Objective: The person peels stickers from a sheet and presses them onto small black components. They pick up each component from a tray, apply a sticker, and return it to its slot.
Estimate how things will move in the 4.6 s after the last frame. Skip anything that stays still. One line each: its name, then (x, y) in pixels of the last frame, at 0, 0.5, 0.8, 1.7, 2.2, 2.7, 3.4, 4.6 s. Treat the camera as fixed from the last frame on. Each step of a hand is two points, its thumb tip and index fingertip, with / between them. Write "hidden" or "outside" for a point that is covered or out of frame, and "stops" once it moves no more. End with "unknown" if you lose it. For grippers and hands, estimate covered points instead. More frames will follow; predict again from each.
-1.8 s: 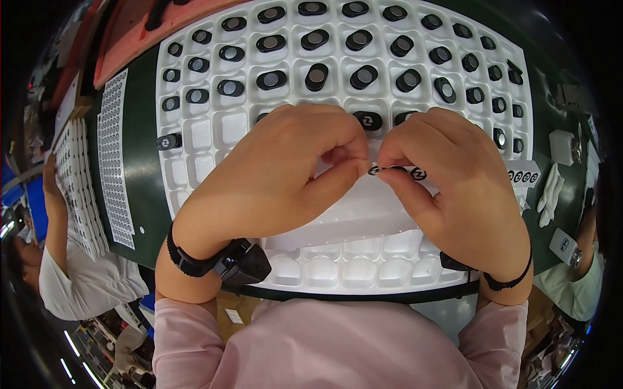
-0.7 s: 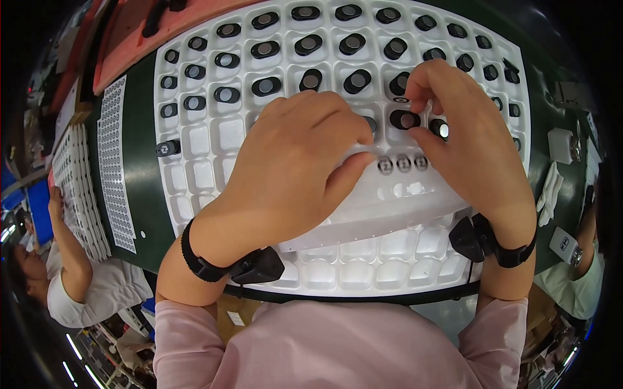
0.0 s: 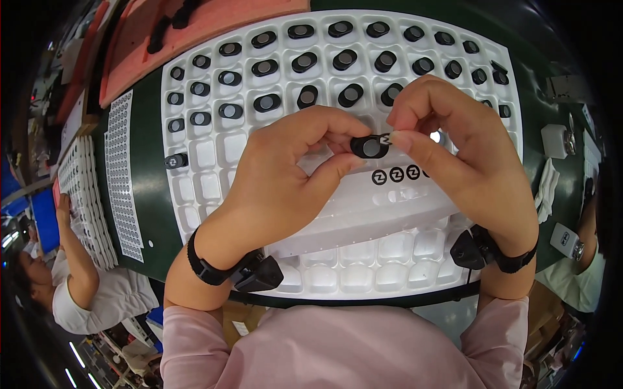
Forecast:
black oval component: (370, 147) (371, 153) (371, 154) (372, 158) (371, 158) (378, 164) (394, 138) (390, 149)
round black logo sticker: (386, 139) (376, 154) (377, 155) (376, 159) (376, 160) hidden hidden (393, 150)
left hand: (352, 163)/(359, 130) (352, 168)/(361, 139) (354, 172)/(361, 140) (351, 171)/(361, 144) (350, 172)/(362, 146) (358, 177)/(367, 147) (357, 187)/(363, 167) (356, 192)/(356, 183)
right hand: (399, 144)/(404, 130) (388, 157)/(396, 149) (391, 157)/(397, 150) (391, 160)/(399, 153) (390, 159)/(398, 152) (383, 168)/(387, 155) (407, 133)/(411, 126) (395, 190)/(400, 172)

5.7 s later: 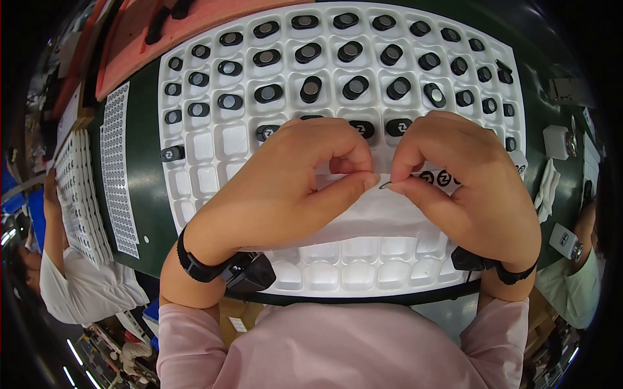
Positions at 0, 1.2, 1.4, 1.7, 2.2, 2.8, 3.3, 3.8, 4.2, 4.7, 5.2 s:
white sticker backing sheet: (380, 210) (384, 252) stops
black oval component: hidden (419, 179) (408, 195) (398, 206) (400, 209) (394, 201) (390, 208) stops
round black logo sticker: (386, 185) (409, 173) (412, 171) (417, 161) (405, 167) (400, 207) (394, 211) (394, 213) stops
left hand: (360, 182)/(354, 178) (368, 206)/(382, 190) (378, 213)/(395, 184) (371, 215)/(389, 194) (375, 217)/(392, 200) (366, 215)/(379, 188) (365, 218)/(377, 197) unknown
right hand: (411, 188)/(414, 177) (429, 192)/(439, 154) (416, 212)/(430, 171) (404, 222)/(430, 163) (405, 222)/(414, 166) (415, 206)/(416, 203) (409, 212)/(413, 209) (406, 215)/(412, 211) (406, 215)/(413, 212) (404, 214)/(411, 210) (399, 225)/(401, 207)

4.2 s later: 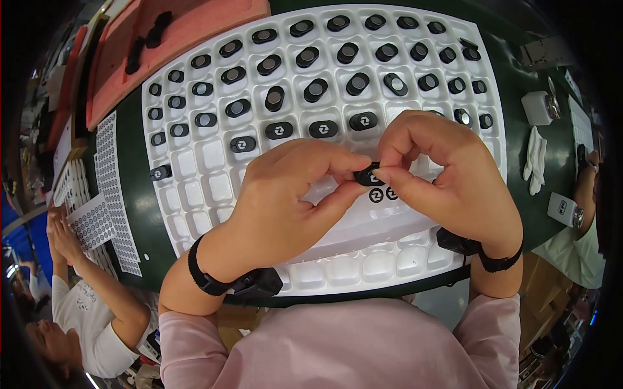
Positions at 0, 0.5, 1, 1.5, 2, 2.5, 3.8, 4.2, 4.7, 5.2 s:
white sticker backing sheet: (373, 221) (373, 221) (373, 221) (373, 221) (372, 223) (369, 232) (367, 230) (371, 218) (410, 193) (422, 197)
black oval component: (370, 175) (370, 176) (373, 176) (408, 121) (400, 124) (400, 124) (400, 124) (400, 124) (400, 124) hidden
round black logo sticker: (375, 176) (376, 177) (377, 179) (409, 121) (402, 124) (402, 124) (402, 124) (402, 124) (402, 124) hidden
round black logo sticker: (376, 195) (376, 195) (376, 195) (376, 195) (372, 200) (368, 213) (365, 208) (426, 172) (494, 127) (465, 111)
round black logo sticker: (392, 194) (392, 194) (392, 194) (392, 194) (388, 197) hidden hidden (386, 196) (406, 176) hidden
left hand: (352, 190)/(358, 165) (349, 192)/(359, 167) (356, 190)/(367, 168) (346, 190)/(353, 162) (345, 203)/(352, 190) (347, 215)/(353, 210) (339, 207)/(336, 204) (344, 198)/(338, 197) (367, 187)/(361, 178) (419, 137)/(418, 121)
right hand: (391, 178)/(397, 172) (388, 176)/(394, 170) (385, 190)/(384, 170) (423, 132)/(419, 111) (401, 183)/(398, 164) (383, 207)/(385, 199) (383, 206)/(385, 201) (413, 202)/(418, 198) (495, 143)/(499, 129) (462, 125)/(466, 113)

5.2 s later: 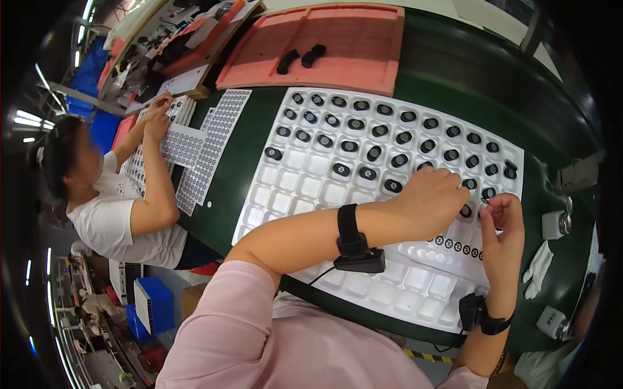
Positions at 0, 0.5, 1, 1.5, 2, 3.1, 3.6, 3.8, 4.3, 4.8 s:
black oval component: (465, 210) (467, 211) (467, 213) (480, 214) (480, 219) (476, 223) stops
round black logo sticker: (486, 201) (491, 201) (488, 199) (486, 198) (492, 200) (479, 224) (478, 225) (478, 225) (478, 226) (480, 220)
left hand: (450, 214)/(453, 202) (455, 221)/(460, 208) (456, 218)/(460, 207) (467, 227)/(475, 208) (464, 229)/(481, 212) (452, 230)/(474, 212) (458, 231)/(478, 216) (458, 231)/(478, 215) (458, 229)/(478, 216) (461, 234)/(483, 220)
right hand: (483, 213)/(488, 205) (491, 209)/(497, 205) (487, 211)/(494, 207) (479, 219)/(492, 202) (481, 223)/(495, 205) (479, 226)/(481, 227) (479, 227)/(480, 228) (478, 228)/(481, 228) (479, 230)/(482, 228) (471, 233)/(476, 232)

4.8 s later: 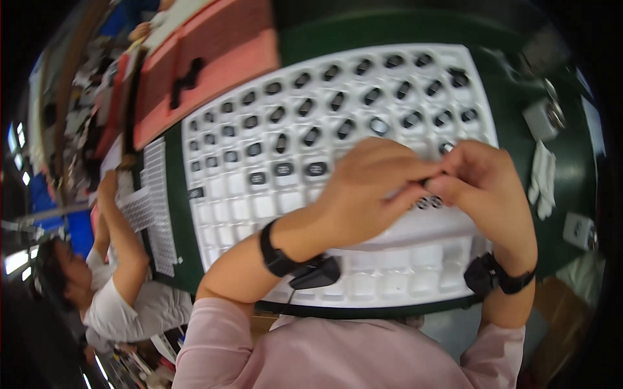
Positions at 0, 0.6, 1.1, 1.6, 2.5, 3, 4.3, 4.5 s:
white sticker backing sheet: (414, 224) (414, 224) (414, 224) (414, 224) (406, 229) (409, 231) (440, 228) (440, 228)
black oval component: (428, 182) (437, 153) (423, 154) (417, 156) stops
round black logo sticker: (434, 167) (437, 154) (423, 154) (419, 157) stops
round black logo sticker: (398, 206) (398, 206) (398, 206) (398, 206) (415, 211) (421, 211) hidden hidden
left hand: (418, 191)/(437, 167) (413, 169)/(424, 142) (394, 163)/(401, 148) (370, 219)/(377, 201) (397, 211)/(399, 206) (401, 212)/(401, 208) (398, 207)/(427, 189) (394, 211)/(429, 188)
right hand: (429, 187)/(437, 181) (445, 170)/(442, 150) (438, 163)/(436, 142) (421, 210)/(419, 192) (426, 216)/(434, 204) (430, 215)/(440, 207) (454, 163)/(450, 136) (455, 164)/(455, 138)

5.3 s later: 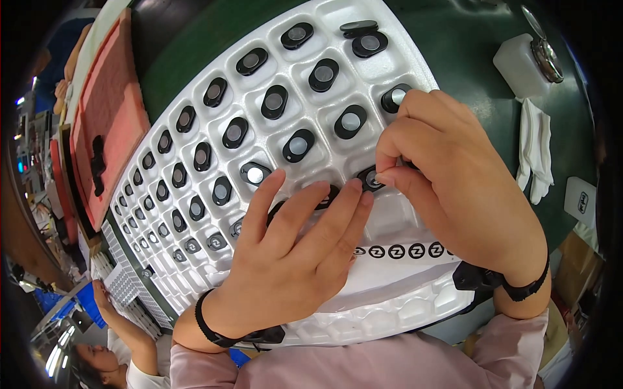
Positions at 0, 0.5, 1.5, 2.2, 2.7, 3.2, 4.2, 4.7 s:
white sticker backing sheet: (382, 273) (382, 273) (382, 273) (382, 273) (382, 273) (382, 273) (370, 286) (364, 289)
round black logo sticker: (359, 251) (359, 251) (359, 251) (359, 251) (359, 251) (359, 251) (374, 249) (372, 259)
right hand: (400, 173)/(405, 168) (397, 168)/(404, 164) (397, 166)/(403, 162) (400, 172)/(403, 162) (426, 242)/(401, 225) (441, 232)/(393, 184) (389, 256)/(383, 248) (378, 263)/(380, 266)

